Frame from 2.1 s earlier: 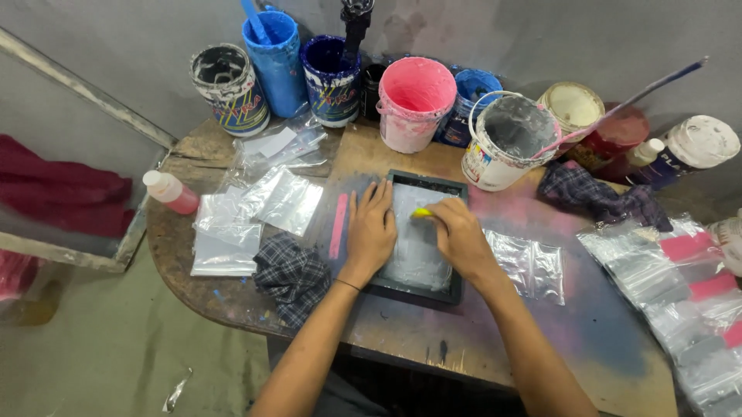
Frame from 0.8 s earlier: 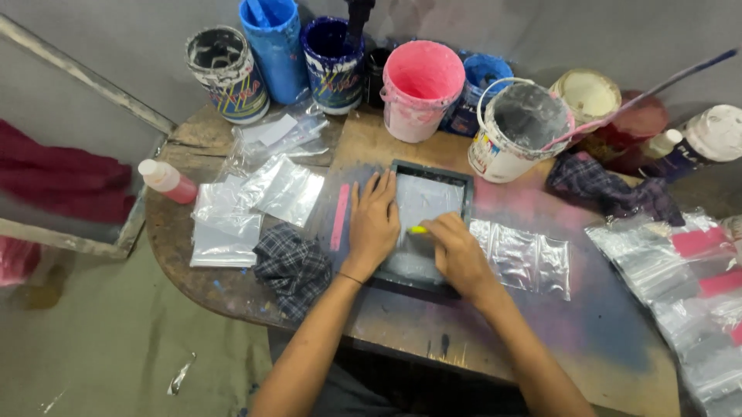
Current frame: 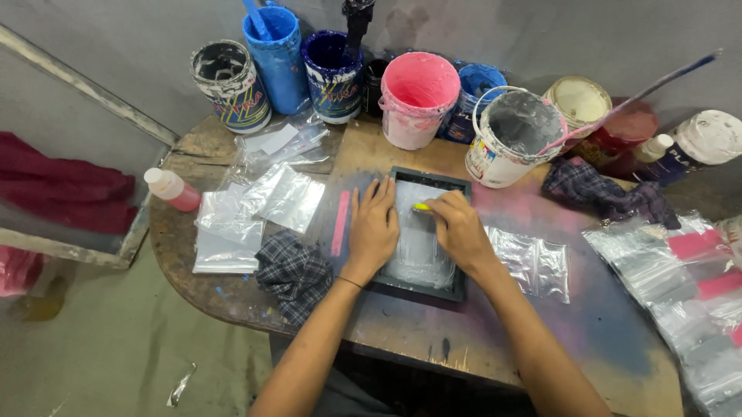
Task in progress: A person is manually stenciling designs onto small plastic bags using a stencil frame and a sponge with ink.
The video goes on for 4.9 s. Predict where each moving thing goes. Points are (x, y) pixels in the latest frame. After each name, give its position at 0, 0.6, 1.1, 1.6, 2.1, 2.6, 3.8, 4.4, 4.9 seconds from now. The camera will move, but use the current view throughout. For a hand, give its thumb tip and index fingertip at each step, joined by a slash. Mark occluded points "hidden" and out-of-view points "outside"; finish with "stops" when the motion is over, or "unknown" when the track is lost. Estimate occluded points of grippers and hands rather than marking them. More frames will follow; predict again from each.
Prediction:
yellow squeegee: (421, 207) (427, 218) (420, 245) (430, 211) (420, 267) (441, 189) (419, 257) (429, 184) (422, 258)
right hand: (433, 210)/(424, 208) (440, 221)/(431, 219) (437, 247)/(422, 244) (442, 216)/(431, 211) (433, 274)/(419, 268) (451, 191)/(445, 187) (429, 267)/(418, 260) (436, 188)/(429, 181) (437, 265)/(422, 259)

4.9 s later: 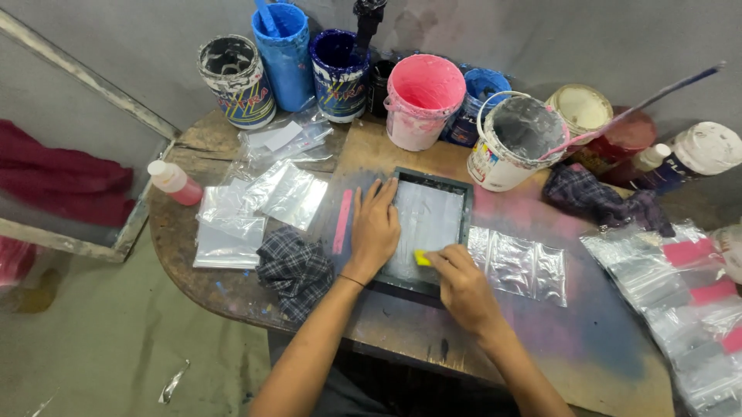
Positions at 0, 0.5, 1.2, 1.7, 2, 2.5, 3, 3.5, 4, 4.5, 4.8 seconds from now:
yellow squeegee: (423, 258) (422, 227) (416, 189) (412, 236) (420, 262) (423, 247) (420, 196) (405, 240) (427, 220) (419, 211) (420, 269)
right hand: (438, 265)/(423, 259) (434, 237)/(424, 228) (422, 193)/(418, 187) (429, 242)/(414, 237) (435, 261)/(420, 258) (433, 256)/(422, 252) (427, 201)/(421, 195) (416, 244)/(400, 242) (442, 223)/(429, 219) (437, 213)/(420, 212) (437, 267)/(420, 266)

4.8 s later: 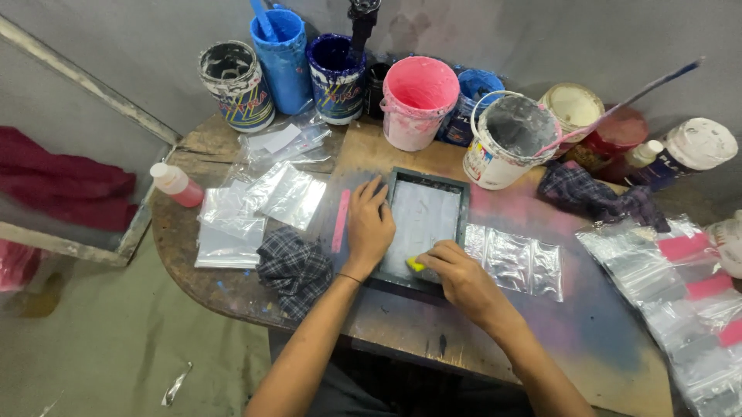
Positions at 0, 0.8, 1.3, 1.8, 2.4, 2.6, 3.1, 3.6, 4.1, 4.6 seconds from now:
yellow squeegee: (416, 265) (428, 255) (437, 190) (433, 252) (420, 238) (431, 259) (425, 187) (434, 202) (431, 242) (420, 258)
right hand: (433, 263)/(417, 262) (443, 259)/(429, 256) (454, 198)/(443, 191) (453, 269)/(438, 252) (433, 249)/(422, 242) (447, 271)/(435, 267) (433, 192)/(426, 186) (442, 210)/(434, 201) (448, 262)/(434, 243) (416, 271)/(416, 254)

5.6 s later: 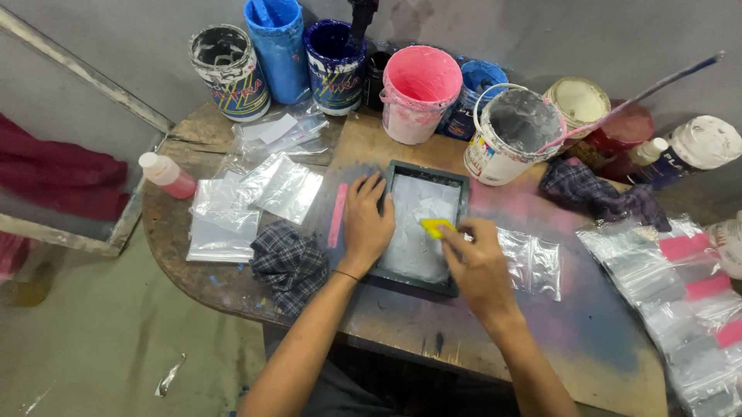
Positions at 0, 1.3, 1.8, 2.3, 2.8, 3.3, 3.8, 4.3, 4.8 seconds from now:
yellow squeegee: (437, 228) (422, 262) (396, 253) (414, 262) (439, 257) (439, 271) (437, 231) (445, 217) (444, 215)
right hand: (447, 244)/(443, 229) (418, 267)/(427, 259) (393, 251)/(400, 243) (413, 268)/(419, 262) (446, 259)/(446, 249) (440, 270)/(433, 257) (437, 231)/(434, 224) (451, 221)/(443, 220) (456, 221)/(446, 211)

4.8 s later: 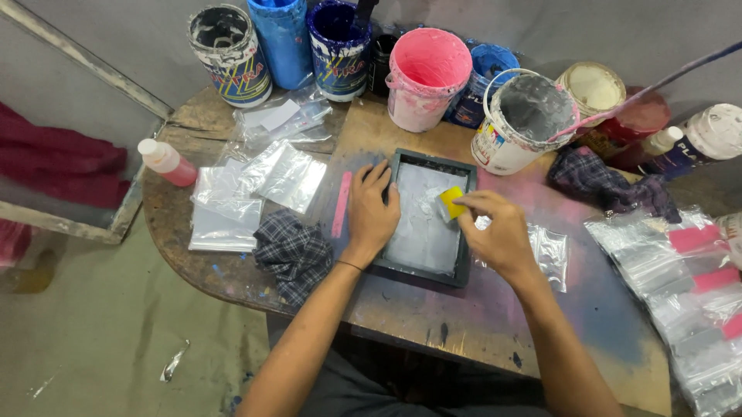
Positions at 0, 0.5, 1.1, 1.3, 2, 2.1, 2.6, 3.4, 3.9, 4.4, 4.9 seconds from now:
yellow squeegee: (451, 204) (431, 206) (433, 244) (436, 216) (431, 176) (428, 184) (420, 246) (435, 179) stops
right hand: (463, 210)/(453, 200) (439, 218)/(437, 209) (433, 260)/(429, 252) (440, 224)/(440, 219) (444, 180)/(436, 177) (443, 189)/(431, 187) (441, 249)/(425, 248) (448, 167)/(450, 155) (482, 213)/(480, 206) (473, 221)/(472, 209) (473, 221)/(472, 210)

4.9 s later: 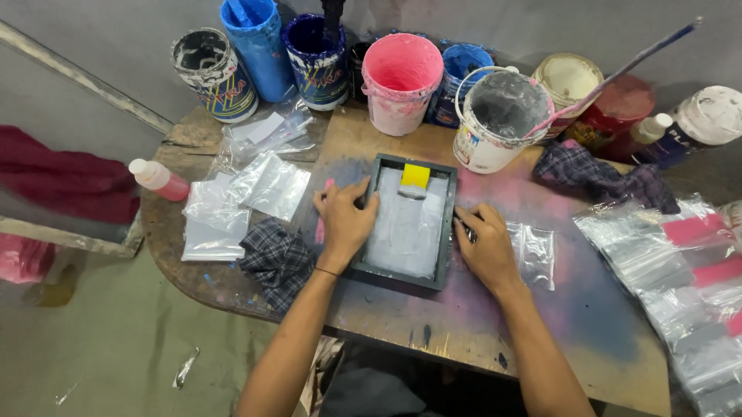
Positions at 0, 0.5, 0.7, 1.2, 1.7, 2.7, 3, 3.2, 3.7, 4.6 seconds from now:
yellow squeegee: (414, 181) (415, 176) (415, 174) (417, 173) (445, 183) (489, 209) (466, 211) (461, 211) stops
black stencil frame: (407, 221) (410, 220) (410, 219) (410, 218) (441, 225) (483, 251) (461, 251) (456, 251) stops
left hand: (376, 194)/(369, 180) (377, 193)/(369, 178) (376, 192)/(368, 178) (377, 189)/(370, 175) (403, 196)/(394, 183) (380, 251)/(388, 234) stops
right hand: (455, 222)/(454, 211) (455, 224)/(454, 212) (456, 224)/(454, 212) (464, 217)/(459, 208) (480, 226)/(492, 211) (522, 259)/(533, 247) (496, 255)/(508, 245) (490, 256)/(502, 246) stops

